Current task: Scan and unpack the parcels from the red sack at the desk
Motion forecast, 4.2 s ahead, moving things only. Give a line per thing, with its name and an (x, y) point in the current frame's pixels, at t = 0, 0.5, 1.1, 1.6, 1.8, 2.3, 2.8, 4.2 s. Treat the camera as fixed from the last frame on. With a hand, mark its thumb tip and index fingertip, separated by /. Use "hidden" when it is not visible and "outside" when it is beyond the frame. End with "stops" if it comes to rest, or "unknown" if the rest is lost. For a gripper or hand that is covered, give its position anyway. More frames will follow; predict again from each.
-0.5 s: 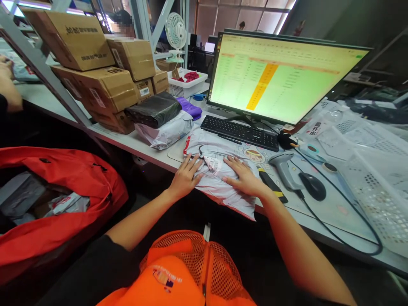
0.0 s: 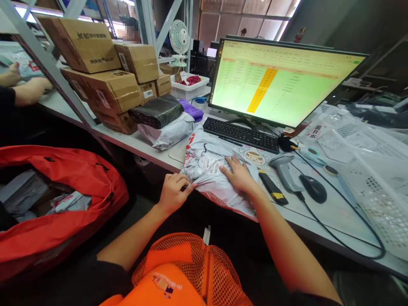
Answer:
grey barcode scanner: (284, 173) (284, 173) (284, 173) (284, 173) (287, 166) (296, 153) (266, 166) (303, 169)
white plastic mailer with red print: (218, 171) (221, 172) (224, 169) (229, 178) (229, 177) (226, 174) (223, 173) (226, 175)
left hand: (193, 180)/(190, 184) (218, 178)/(215, 155) (221, 179)/(220, 161) (220, 182)/(216, 160) (220, 181)/(218, 160) (242, 197)/(235, 173) (250, 214)/(252, 193) (215, 196)/(233, 182)
right hand: (219, 166)/(225, 157) (224, 169)/(228, 158) (222, 173)/(222, 160) (250, 168)/(249, 157) (284, 169)/(295, 168) (290, 164)/(294, 170) (274, 165)/(285, 171) (252, 145)/(257, 143)

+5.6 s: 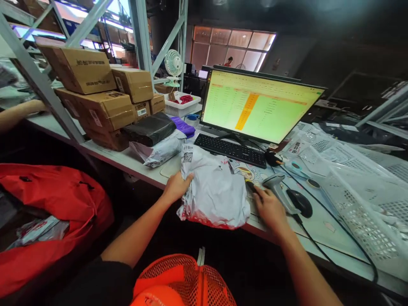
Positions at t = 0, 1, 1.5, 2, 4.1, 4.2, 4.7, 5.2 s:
grey barcode scanner: (279, 190) (279, 190) (279, 190) (279, 190) (279, 190) (279, 190) (250, 193) (215, 196)
white plastic mailer with red print: (215, 190) (224, 195) (220, 187) (219, 203) hidden hidden hidden hidden
pale yellow item in clear bag: hidden hidden (205, 176) (209, 178) (197, 145) (207, 159) (208, 181) (209, 176)
left hand: (188, 174)/(185, 171) (213, 165)/(210, 170) (193, 142)/(192, 140) (206, 163)/(205, 158) (186, 161)/(179, 154) (194, 180)/(196, 174) (225, 230)/(225, 194) (232, 225)/(232, 206)
right hand: (256, 195)/(254, 187) (204, 183)/(208, 174) (205, 205)/(210, 213) (225, 204)/(226, 201) (317, 207)/(317, 200) (295, 198)/(298, 192) unknown

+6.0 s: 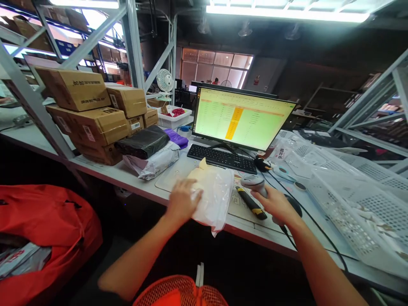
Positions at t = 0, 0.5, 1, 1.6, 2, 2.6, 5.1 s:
grey barcode scanner: (256, 184) (215, 199) (231, 196) (250, 181) (266, 187) (270, 197) (270, 197)
pale yellow item in clear bag: (209, 192) (207, 187) (201, 192) (200, 194) (200, 191) (200, 190) hidden
black plastic mailer: (143, 141) (143, 141) (143, 141) (143, 141) (143, 141) (143, 141) (198, 174)
left hand: (203, 193)/(199, 184) (188, 191)/(184, 200) (183, 190)/(179, 201) (177, 192)/(174, 196) (199, 231)/(210, 200) (197, 227)/(208, 202) (179, 170)/(180, 172)
right hand: (251, 191)/(253, 194) (216, 209)/(212, 208) (232, 211)/(227, 204) (248, 190)/(251, 190) (262, 185)/(271, 181) (230, 169)/(233, 166) outside

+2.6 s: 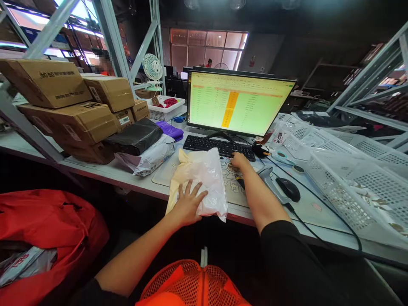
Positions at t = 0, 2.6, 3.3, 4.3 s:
grey barcode scanner: (270, 182) (270, 182) (264, 165) (267, 173)
black plastic mailer: (135, 136) (194, 166) (207, 172) (196, 173)
left hand: (198, 217)/(208, 192) (175, 164)/(176, 165) (190, 166)/(190, 170) (182, 168)/(182, 161)
right hand: (228, 158)/(231, 154) outside (260, 173)/(264, 178) (265, 178)/(271, 178)

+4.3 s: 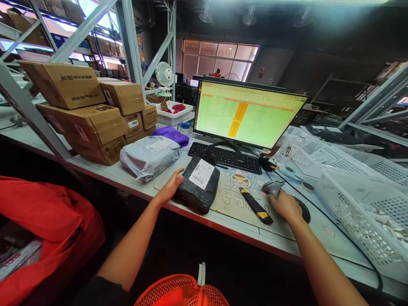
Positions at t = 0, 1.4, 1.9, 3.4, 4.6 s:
grey barcode scanner: (274, 190) (280, 199) stops
black plastic mailer: (199, 184) (220, 196) (212, 199) (225, 188) (205, 259)
black and yellow utility knife: (256, 207) (264, 192) (199, 176) hidden (263, 202)
left hand: (185, 177)/(185, 169) (185, 198)/(202, 186) (197, 204)/(198, 198) (214, 197)/(213, 192) (194, 281)/(193, 234)
right hand: (271, 194)/(277, 195) (265, 196)/(260, 189) (201, 175)/(196, 174) (210, 183)/(206, 171) (230, 255)/(224, 260)

